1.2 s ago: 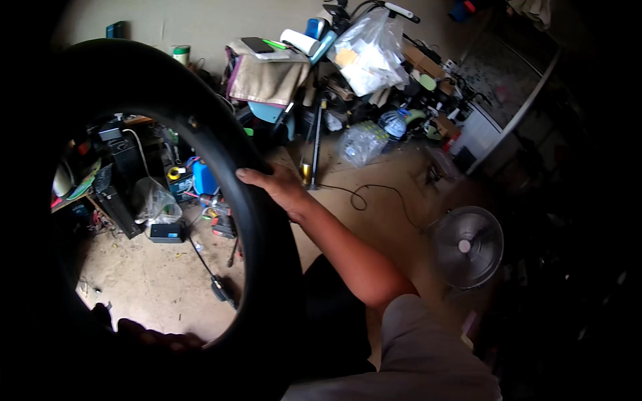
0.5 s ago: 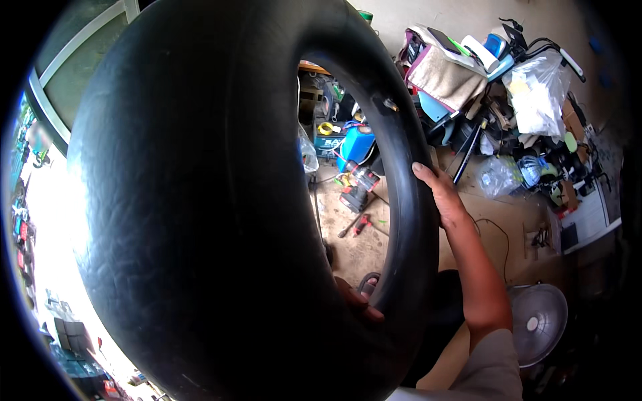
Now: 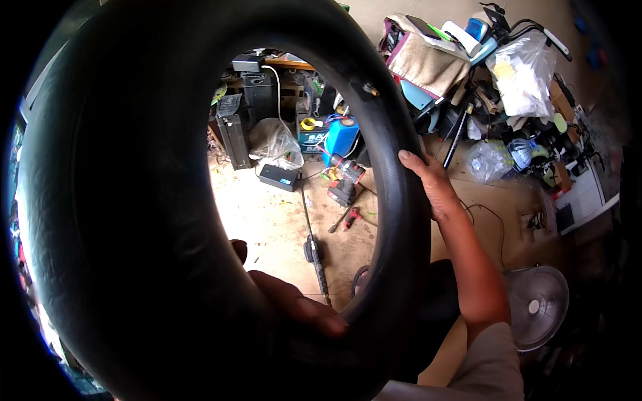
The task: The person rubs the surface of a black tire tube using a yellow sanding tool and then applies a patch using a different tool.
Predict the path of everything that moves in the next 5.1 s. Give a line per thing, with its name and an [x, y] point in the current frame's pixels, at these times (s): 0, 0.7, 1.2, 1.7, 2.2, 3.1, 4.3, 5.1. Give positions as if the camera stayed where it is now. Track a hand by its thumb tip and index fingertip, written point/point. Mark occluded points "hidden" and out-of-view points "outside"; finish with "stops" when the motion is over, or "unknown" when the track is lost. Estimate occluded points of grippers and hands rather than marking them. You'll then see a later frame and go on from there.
left hand: [151, 284]/[192, 227] [169, 292]/[218, 228] [181, 298]/[232, 228] [218, 310]/[275, 224] [247, 275]/[211, 194] [281, 211]/[245, 192] [130, 268]/[164, 235] [134, 275]/[163, 272]
right hand: [404, 153]/[396, 154] [407, 159]/[400, 157] [404, 161]/[398, 161] [414, 163]/[408, 148] [426, 149]/[448, 133] [453, 156]/[501, 141] [372, 219]/[367, 218] [284, 183]/[281, 180]

